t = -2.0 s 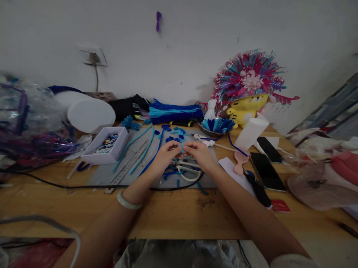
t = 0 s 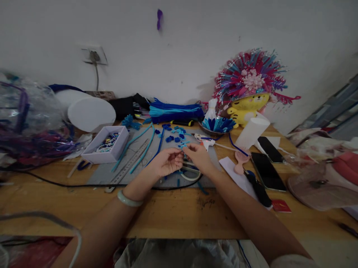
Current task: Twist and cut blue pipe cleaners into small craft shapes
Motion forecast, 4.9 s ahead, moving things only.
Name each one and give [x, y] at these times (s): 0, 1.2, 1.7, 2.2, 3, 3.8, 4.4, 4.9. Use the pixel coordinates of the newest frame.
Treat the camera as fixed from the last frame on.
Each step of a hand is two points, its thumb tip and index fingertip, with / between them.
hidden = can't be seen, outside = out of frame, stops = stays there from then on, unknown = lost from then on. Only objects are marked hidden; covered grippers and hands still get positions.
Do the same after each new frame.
light blue pipe cleaner piece: [183, 147] [182, 145] [184, 146] [184, 145] [182, 144] [172, 134] [162, 127] [168, 133]
white-handled scissors: [187, 168] [187, 168] [187, 168] [187, 168] [187, 168] [183, 166] [188, 152] [183, 150]
left hand: [181, 153]/[181, 153] [182, 145]/[180, 148] [184, 148]/[183, 150] [183, 145]/[181, 147] [182, 146]/[178, 145] [172, 138]/[170, 136] [161, 130]/[159, 130] [169, 135]/[167, 134]
right hand: [183, 148]/[186, 154] [183, 145]/[183, 147] [184, 146]/[186, 149] [186, 143]/[185, 145] [186, 143]/[183, 143] [189, 169]/[190, 161] [191, 150]/[184, 157] [187, 157]/[180, 157]

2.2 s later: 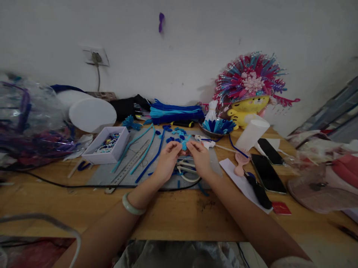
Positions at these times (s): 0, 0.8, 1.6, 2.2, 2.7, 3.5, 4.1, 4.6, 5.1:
light blue pipe cleaner piece: [184, 146] [182, 145] [173, 136] [163, 128] [169, 134] [173, 141] stops
white-handled scissors: [187, 169] [187, 169] [184, 167] [189, 154] [183, 152] [183, 159] stops
left hand: [184, 146]/[181, 148] [182, 147]/[179, 146] [173, 139]/[170, 138] [161, 131]/[160, 131] [170, 137]/[168, 136] [177, 145]/[174, 147] stops
right hand: [187, 144]/[185, 147] [187, 144]/[183, 144] [189, 171]/[190, 162] [191, 151]/[185, 158] [188, 158]/[180, 158] [179, 171]/[182, 169] [179, 172]/[181, 169] [175, 173]/[182, 169] [180, 171]/[182, 170]

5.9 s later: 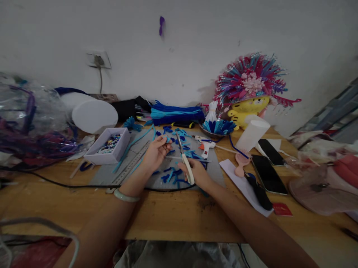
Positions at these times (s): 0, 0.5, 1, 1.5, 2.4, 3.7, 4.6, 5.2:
light blue pipe cleaner piece: [168, 139] [151, 133] [163, 137] [182, 149] [185, 151] [187, 152] hidden hidden
white-handled scissors: [185, 158] [179, 165] [179, 167] [184, 170] stops
long dark blue pipe cleaner: [162, 139] [162, 139] [162, 139] [162, 139] [162, 139] [162, 139] [174, 125] [219, 159]
left hand: [168, 138]/[167, 139] [150, 132]/[149, 135] [166, 138]/[165, 139] [184, 152]/[184, 151] [185, 153]/[186, 154] [187, 153]/[183, 154] [171, 145]/[175, 144] [178, 154]/[180, 153]
right hand: [175, 165]/[182, 169] [181, 169]/[184, 166] [181, 168]/[183, 167] [186, 155]/[184, 150] [186, 155]/[185, 153] [188, 155]/[187, 159] [177, 139]/[169, 134] [191, 156]/[186, 150]

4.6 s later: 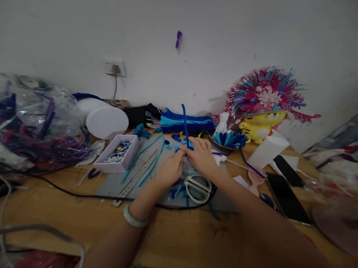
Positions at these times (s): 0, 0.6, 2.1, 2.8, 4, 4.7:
long dark blue pipe cleaner: [187, 138] [232, 178] hidden [218, 161] [216, 143] [210, 177]
translucent glue stick: hidden hidden [212, 168] [222, 204] [220, 201] [178, 141]
left hand: [182, 158]/[185, 156] [187, 167]/[189, 166] [183, 171]/[188, 167] [184, 191]/[191, 192] [184, 193]/[191, 192] [176, 157]/[179, 156]
right hand: [187, 152]/[180, 146] [201, 171]/[195, 163] [190, 135]/[192, 138] [196, 155]/[194, 154] [195, 142]/[195, 142] [195, 158]/[191, 158]

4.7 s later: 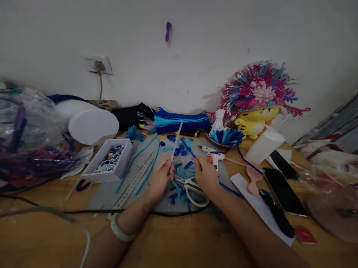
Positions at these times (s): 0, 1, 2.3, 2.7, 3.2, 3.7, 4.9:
long dark blue pipe cleaner: [211, 179] [206, 178] [181, 200] [213, 196] [213, 202] [188, 177] [205, 170]
translucent glue stick: [176, 144] [198, 155] [199, 162] [198, 161] [197, 154] [199, 158] [203, 168]
left hand: [174, 160]/[177, 159] [186, 166]/[180, 172] [181, 175]/[185, 170] [182, 173]/[184, 168] [185, 166]/[178, 172] [185, 168]/[178, 176] [187, 177]/[184, 183]
right hand: [194, 160]/[190, 160] [188, 173]/[186, 176] [189, 170]/[187, 175] [190, 171]/[194, 174] [186, 173]/[182, 172] [187, 175]/[184, 177] [187, 172]/[188, 179]

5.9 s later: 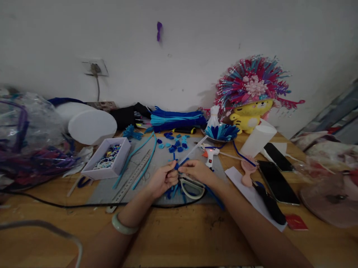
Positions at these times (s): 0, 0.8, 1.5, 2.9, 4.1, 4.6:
long dark blue pipe cleaner: [199, 181] [183, 157] [195, 173] [188, 153] [184, 155] [193, 168]
translucent glue stick: [191, 151] [199, 156] [195, 156] [196, 156] [196, 154] [196, 159]
left hand: [178, 162]/[172, 169] [184, 167]/[181, 171] [178, 169]/[178, 169] [180, 167]/[178, 173] [181, 164]/[182, 168] [179, 171]/[183, 165]
right hand: [179, 169]/[182, 172] [187, 161]/[180, 159] [181, 165]/[181, 171] [186, 160]/[185, 169] [187, 160]/[184, 157] [182, 163]/[182, 167]

